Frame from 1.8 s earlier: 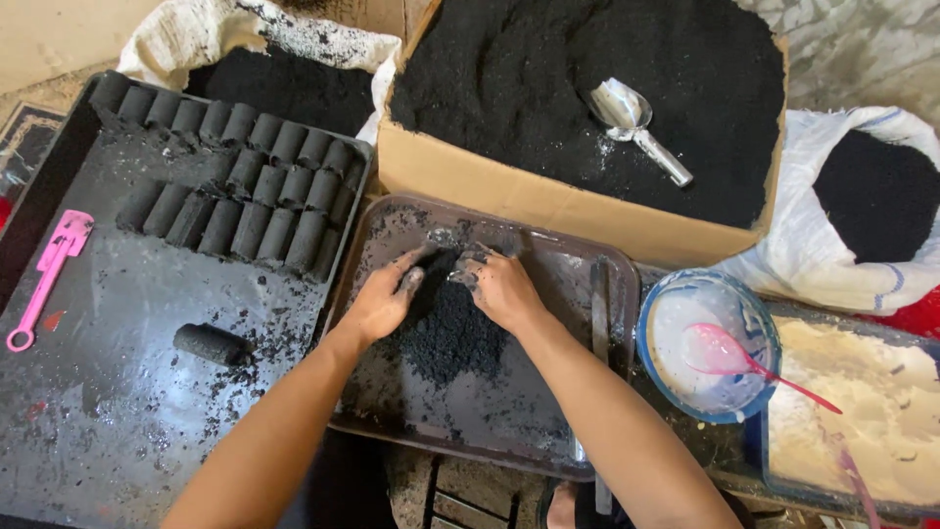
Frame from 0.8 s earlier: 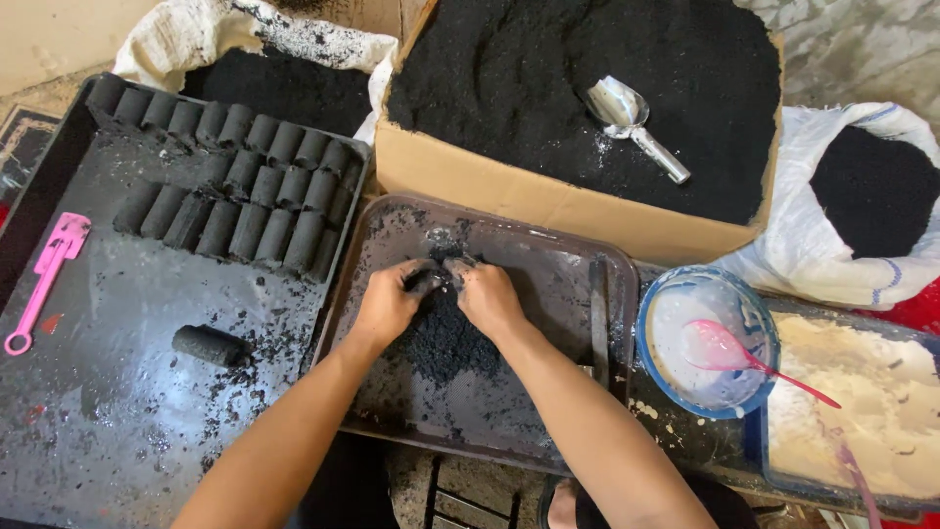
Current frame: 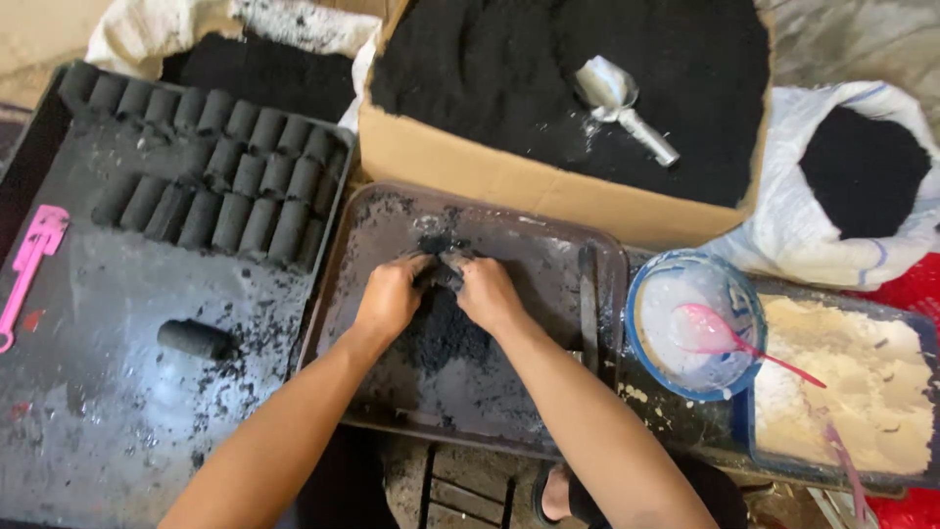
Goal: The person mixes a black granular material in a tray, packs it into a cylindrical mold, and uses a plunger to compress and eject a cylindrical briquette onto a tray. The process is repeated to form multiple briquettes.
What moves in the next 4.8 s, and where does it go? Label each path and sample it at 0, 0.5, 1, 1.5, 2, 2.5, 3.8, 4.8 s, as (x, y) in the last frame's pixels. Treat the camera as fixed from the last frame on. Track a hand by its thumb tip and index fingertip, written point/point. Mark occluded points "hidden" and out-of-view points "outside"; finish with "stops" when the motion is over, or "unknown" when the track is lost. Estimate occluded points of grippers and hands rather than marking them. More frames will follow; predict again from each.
left hand: (431, 279)/(439, 260) (427, 282)/(435, 253) (430, 289)/(431, 258) (420, 290)/(425, 252) (434, 369)/(408, 262) (422, 325)/(423, 262) (420, 317)/(422, 272) (414, 286)/(424, 264)
right hand: (464, 285)/(456, 278) (479, 293)/(477, 284) (465, 298)/(457, 281) (474, 299)/(481, 283) (461, 344)/(461, 269) (477, 309)/(448, 285) (466, 308)/(440, 284) (473, 278)/(465, 257)

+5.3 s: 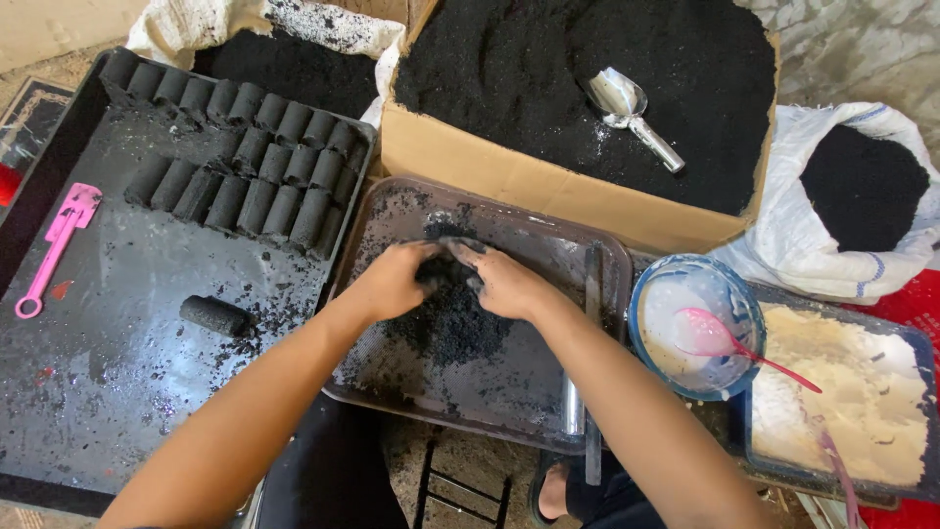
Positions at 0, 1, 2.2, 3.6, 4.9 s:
mound of damp black charcoal mixture: (454, 304) (449, 299) (450, 285) stops
left hand: (443, 282)/(445, 260) (442, 220)/(439, 196) (430, 244)/(443, 223) (460, 369)/(430, 279) (458, 345)/(413, 261)
right hand: (480, 278)/(456, 241) (450, 251)/(452, 246) (472, 255)/(478, 234) (481, 361)/(481, 300) (468, 330)/(489, 268)

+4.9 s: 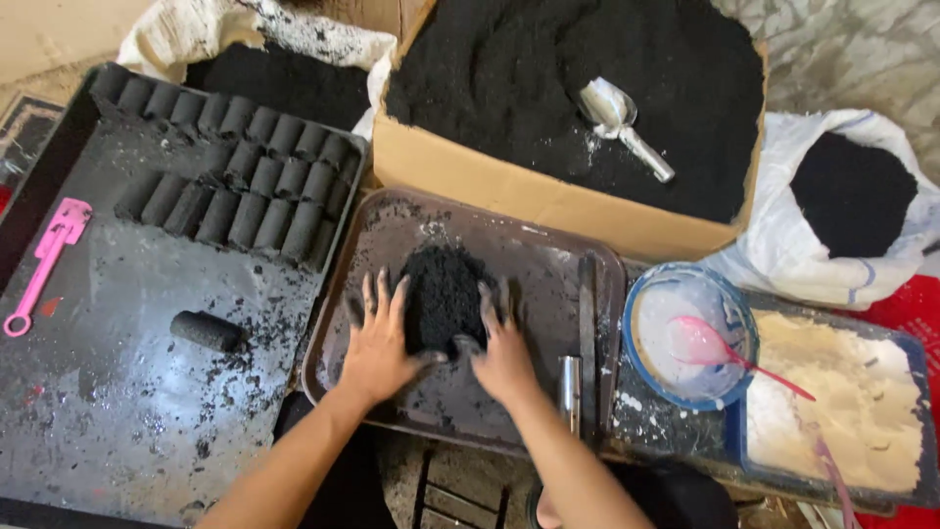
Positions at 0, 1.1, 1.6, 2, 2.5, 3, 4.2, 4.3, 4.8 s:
left hand: (451, 362)/(405, 278) (431, 264)/(402, 225) (424, 283)/(402, 247) (436, 290)/(423, 250) (446, 315)/(436, 315) (452, 331)/(444, 272) (426, 351)/(437, 315) (425, 349)/(433, 328) (446, 351)/(444, 342)
right hand: (461, 345)/(481, 283) (436, 270)/(430, 249) (438, 267)/(444, 246) (433, 297)/(433, 268) (462, 297)/(467, 295) (472, 288)/(477, 279) (484, 333)/(478, 292) (481, 325)/(477, 300) (483, 340)/(481, 300)

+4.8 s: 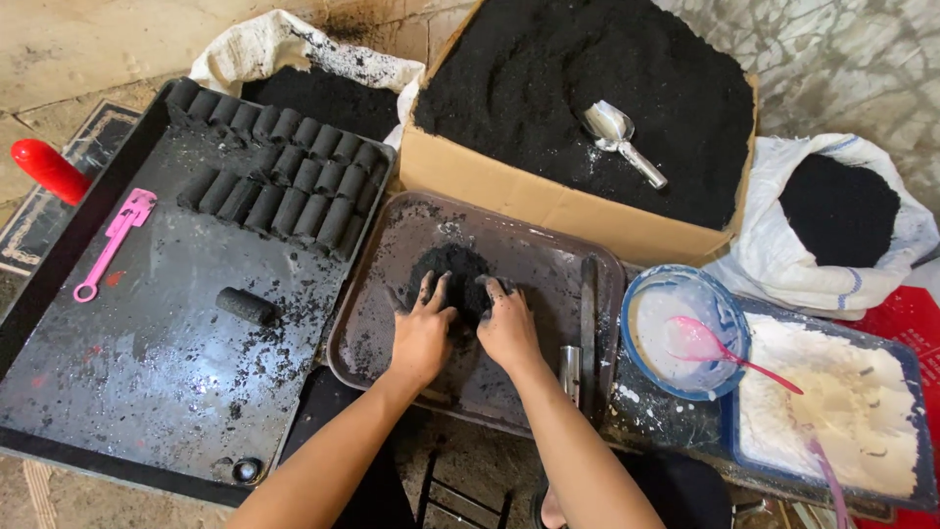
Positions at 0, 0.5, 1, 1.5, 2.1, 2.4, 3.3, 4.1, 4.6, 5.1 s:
metal cylindrical mold tube: (570, 373) (570, 373) (567, 366) (558, 360) (525, 339) (532, 340) (534, 324) stops
left hand: (458, 328)/(456, 321) (466, 312)/(454, 318) (463, 343)/(465, 314) (508, 361)/(508, 341) (526, 356)/(538, 345) (540, 356)/(551, 348) (499, 342)/(517, 299) (454, 310)/(460, 280) (469, 328)/(482, 291) (467, 328)/(479, 322)
right hand: (491, 314)/(491, 281) (502, 306)/(510, 312) (582, 385)/(597, 376) (569, 379)/(595, 366) (553, 376)/(567, 342) (549, 360)/(565, 332) (550, 336)/(563, 318) (545, 344)/(550, 323) (540, 338)/(547, 323) (541, 337)/(552, 321)

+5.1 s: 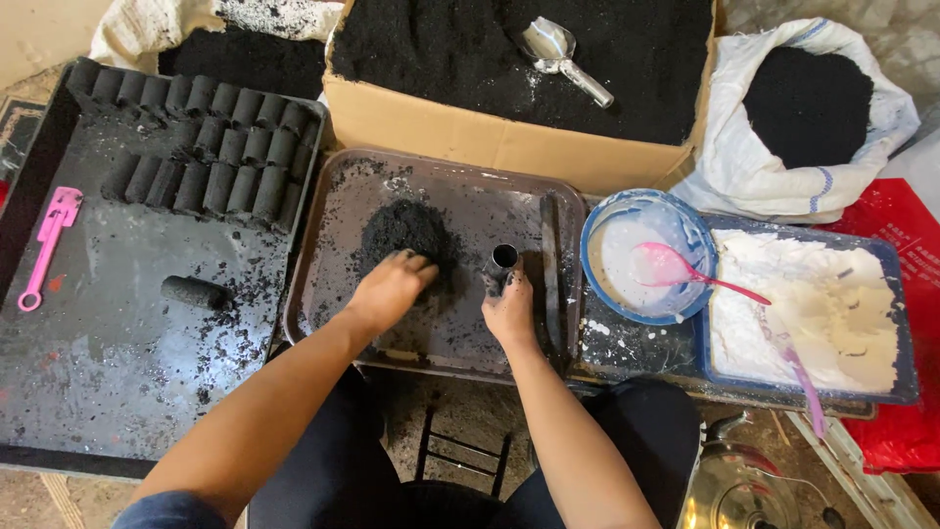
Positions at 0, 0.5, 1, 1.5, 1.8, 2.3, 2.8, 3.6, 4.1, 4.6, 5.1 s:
metal cylindrical mold tube: (502, 267) (500, 271) (499, 270) (501, 271) (500, 274) (501, 272) (500, 272) (498, 271) (476, 271) stops
mound of damp black charcoal mixture: (407, 242) (412, 252) (409, 254) (411, 254) (410, 255) (411, 254) (411, 253) (408, 260) (404, 271) stops
left hand: (418, 285)/(430, 278) (421, 276)/(420, 227) (402, 255)/(409, 233) (412, 266)/(419, 245) (417, 281)/(426, 236) (412, 262)/(415, 235) (394, 281)/(405, 241) (389, 245)/(406, 222) (434, 239)/(442, 225) (458, 242)/(468, 237) (465, 245)/(470, 241)
right hand: (495, 284)/(505, 266) (499, 289)/(508, 264) (496, 286)/(511, 259) (495, 284)/(508, 256) (496, 288)/(509, 258) (496, 289)/(513, 262) (494, 288)/(509, 261) (491, 284)/(492, 275) (466, 276)/(475, 269) (474, 283)/(478, 274) (474, 282)/(477, 270)

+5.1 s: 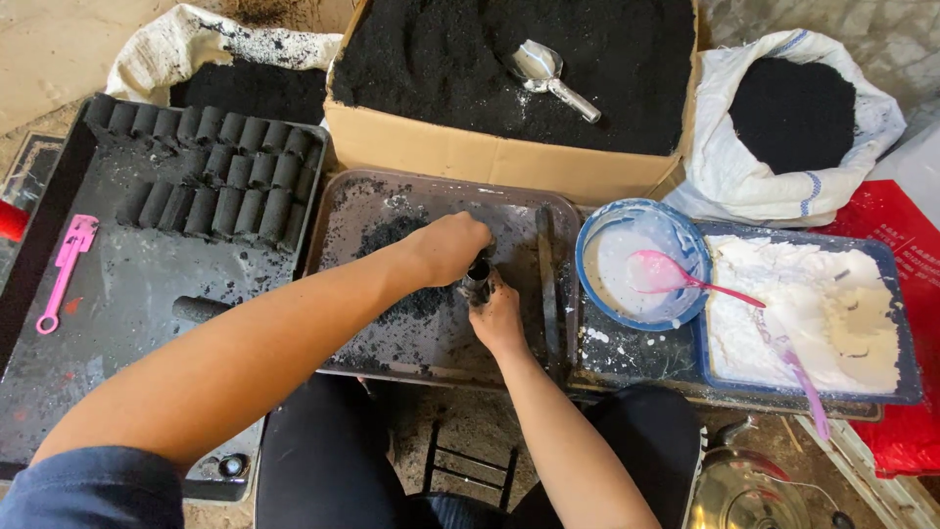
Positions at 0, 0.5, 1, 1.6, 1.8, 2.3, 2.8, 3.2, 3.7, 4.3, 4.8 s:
mound of damp black charcoal mixture: (407, 279) (407, 279) (407, 279) (407, 279) (405, 262) (403, 260) (408, 280) (408, 280) (408, 280) (408, 280) (405, 260)
left hand: (463, 255)/(468, 251) (463, 254)/(467, 256) (470, 260)/(476, 260) (436, 274)/(445, 224) (438, 300)/(435, 252) (397, 289)/(414, 276) (449, 260)/(447, 251) (462, 260)/(460, 254) (468, 261)/(473, 251) (443, 282)/(454, 232) (416, 306)/(437, 280)

